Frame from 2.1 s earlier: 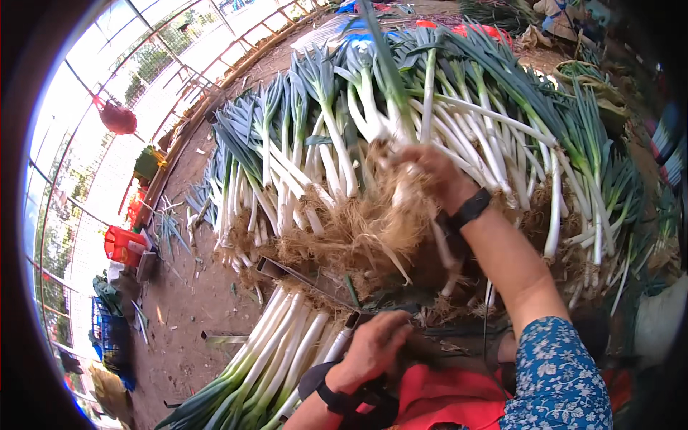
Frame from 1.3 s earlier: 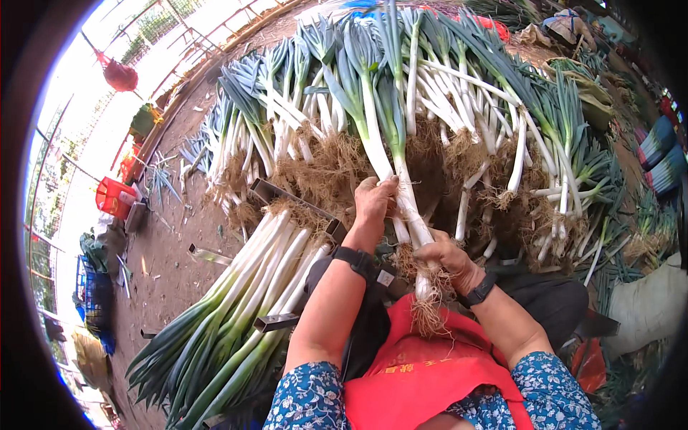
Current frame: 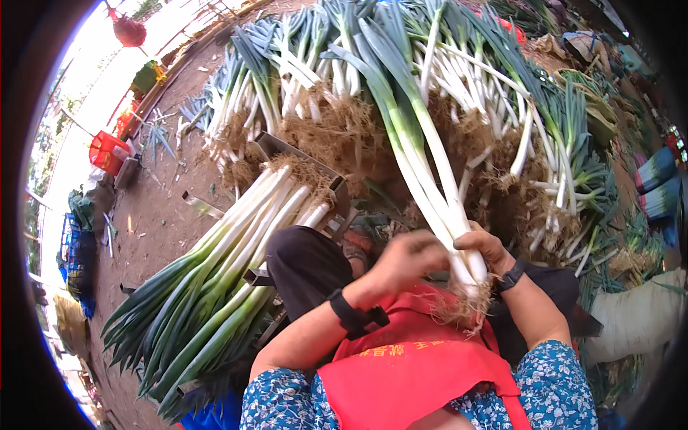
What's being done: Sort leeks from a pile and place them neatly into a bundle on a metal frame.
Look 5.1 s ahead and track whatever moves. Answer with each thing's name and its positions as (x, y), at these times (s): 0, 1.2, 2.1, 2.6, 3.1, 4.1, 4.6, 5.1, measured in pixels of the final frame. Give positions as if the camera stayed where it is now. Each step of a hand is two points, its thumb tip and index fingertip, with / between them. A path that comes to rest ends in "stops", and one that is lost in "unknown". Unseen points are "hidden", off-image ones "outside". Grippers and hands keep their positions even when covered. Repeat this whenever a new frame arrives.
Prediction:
bunch of leeks: (417, 161) (213, 284) (233, 296) (233, 294) (238, 281) (230, 279) (233, 268) (231, 272)
left hand: (441, 252)/(441, 245) (213, 294)/(236, 291) (244, 308)/(231, 305) (247, 315)/(242, 303) (259, 302)/(243, 274) (232, 287)/(224, 275) (230, 282)/(228, 267) (225, 287)/(222, 269)
right hand: (458, 245)/(436, 229) (289, 213)/(260, 197) (316, 223)/(305, 214) (293, 226)/(273, 215) (305, 224)/(289, 219) (280, 231)/(273, 226) (273, 234)/(267, 224) (397, 163)/(405, 160)

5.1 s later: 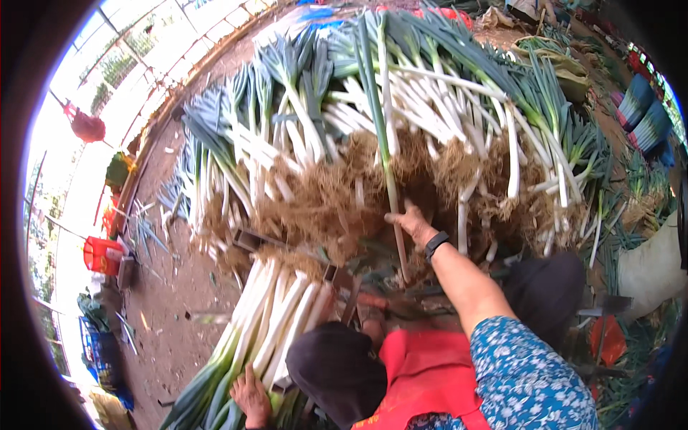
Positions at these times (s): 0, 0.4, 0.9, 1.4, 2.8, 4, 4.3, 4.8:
thin leek: (387, 167) (434, 130) (538, 114) hidden hidden hidden hidden hidden
long slender leek: (430, 74) (430, 74) (430, 74) (419, 42) (439, 52) stops
pair of thick leeks: hidden hidden hidden hidden (371, 138) (478, 247) (562, 288) (581, 360)
left hand: (256, 379)/(248, 363) (257, 380)/(247, 365) (257, 384)/(249, 368) (259, 382)/(251, 369) (257, 384)/(248, 369) (481, 233)/(493, 236) (584, 323)/(574, 299) outside
right hand: (387, 214)/(395, 205) (431, 171)/(426, 177) (410, 126)/(406, 123) (461, 89)/(459, 87) (395, 215)/(397, 189) (563, 404)/(546, 349) outside/(552, 391) (542, 419)/(529, 382)

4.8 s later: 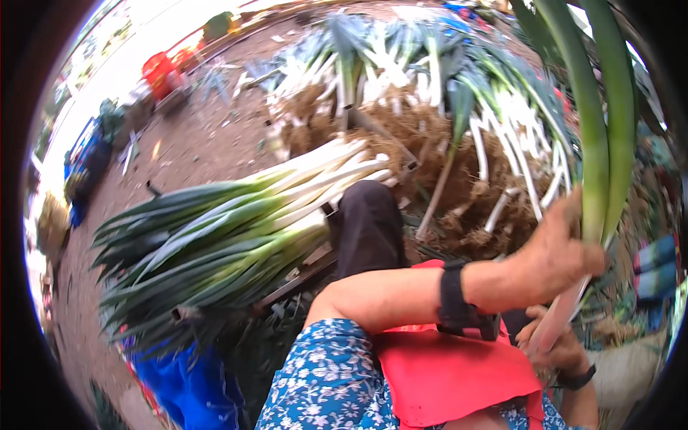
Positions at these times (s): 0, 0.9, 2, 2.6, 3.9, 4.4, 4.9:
pair of thick leeks: (597, 215) (243, 219) (256, 184) (256, 175) (253, 188) (262, 170) (262, 170)
thin leek with broad leaves: (454, 150) hidden hidden hidden (453, 159) (461, 186) (590, 178)
left hand: (596, 261)/(608, 198) (236, 236)/(229, 210) (244, 190)/(231, 188) (254, 183)/(238, 185) (249, 189)/(242, 172) (281, 164)/(273, 154) (474, 251)/(476, 242)
right hand: (533, 359)/(526, 321) (344, 189)/(327, 168) (333, 153)/(334, 151) (320, 193)/(309, 182) (448, 159)/(449, 161) (461, 194)/(463, 187) (553, 154)/(562, 146)

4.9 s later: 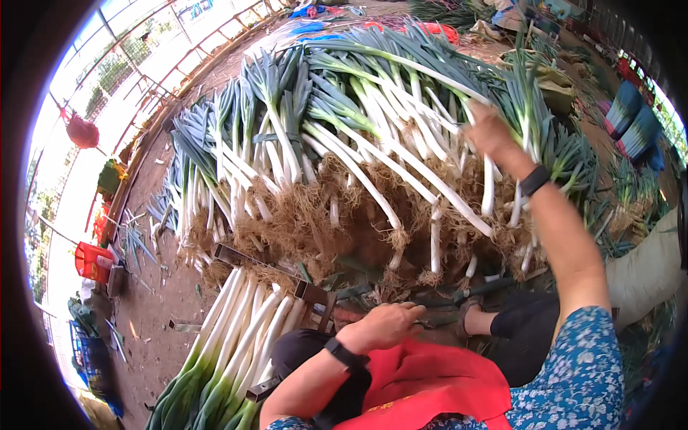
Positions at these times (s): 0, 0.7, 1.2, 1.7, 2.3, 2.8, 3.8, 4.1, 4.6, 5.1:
few slender leeks: (382, 150) (498, 83) (525, 131) stops
thick leek: hidden hidden hidden hidden hidden hidden (362, 101) (362, 101) (378, 120) (370, 118)
long white leek: hidden hidden hidden hidden hidden hidden (381, 89) (391, 83) (371, 107) (356, 111)
left hand: (418, 330)/(418, 312) (416, 314)/(415, 302) (419, 312)/(420, 301) (406, 303)/(404, 295) (401, 311)/(401, 300) (401, 317)/(404, 300) (400, 323)/(401, 304) (402, 306)/(401, 298) (409, 313)/(411, 302) (403, 309)/(403, 299)
right hand: (463, 132)/(470, 111) (559, 144)/(558, 115) (388, 156)/(388, 163) (446, 120)/(439, 116) (430, 126)/(428, 120) (404, 122)/(408, 130) (382, 143)/(385, 144) (404, 117)/(398, 128) (389, 158)/(394, 146) (386, 158)/(392, 143)

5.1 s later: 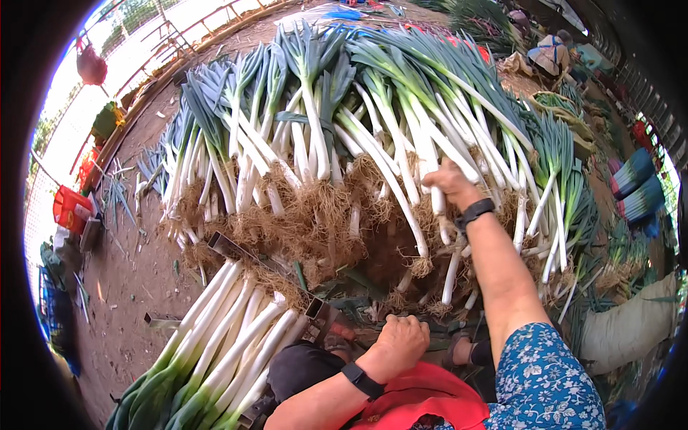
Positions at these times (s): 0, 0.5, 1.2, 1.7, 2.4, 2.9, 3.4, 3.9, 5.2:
thick leek: (417, 129) (429, 110) (424, 135) (427, 157) (449, 186) (421, 374) outside outside (273, 403)
thick leek: hidden hidden (439, 141) (441, 168) hidden hidden hidden hidden (403, 163)
left hand: (413, 341)/(414, 330) (422, 333)/(423, 324) (422, 326)/(423, 319) (442, 253)/(436, 247) (476, 325)/(469, 335) (427, 308)/(432, 279) outside outside/(205, 425) (411, 291)/(407, 285)
right hand: (425, 178)/(431, 161) (459, 159)/(457, 137) (445, 219)/(447, 176) (445, 270)/(451, 225) (448, 248)/(449, 246) outside/(484, 427) (268, 337)/(239, 331) (293, 344)/(273, 334) (431, 259)/(434, 265)

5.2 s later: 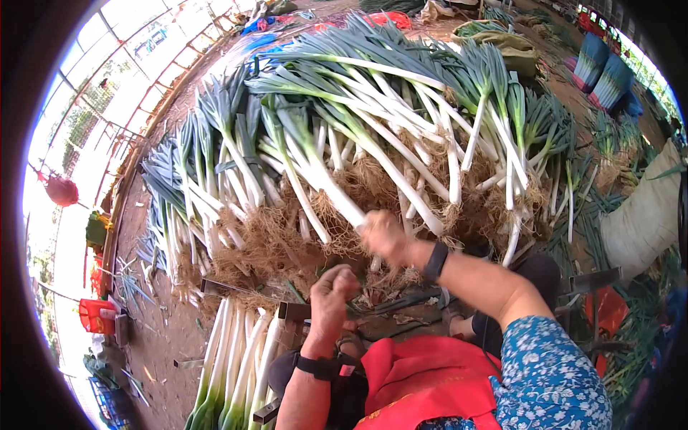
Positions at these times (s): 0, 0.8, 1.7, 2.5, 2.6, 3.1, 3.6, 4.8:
thick leek: (314, 161) (308, 200) (234, 363) (250, 388) (252, 387) (238, 381) (231, 386) (231, 386)
long white leek: (371, 148) (344, 148) (216, 386) (255, 403) (259, 400) (252, 392) stops
leek with roots: hidden hidden hidden hidden hidden (347, 126) (355, 124) (374, 214)
left hand: (349, 268)/(352, 264) (342, 248)/(339, 247) (177, 367)/(183, 341) (237, 401)/(229, 389) (241, 402)/(235, 389) (241, 392)/(231, 374) (242, 393)/(240, 383) (218, 373)/(211, 362)
right hand: (365, 233)/(373, 237) (377, 219)/(381, 217) (375, 427)/(315, 388) (258, 334)/(252, 329) (264, 334)/(259, 330) (239, 338)/(236, 335) (370, 148)/(374, 136) (393, 258)/(387, 235)

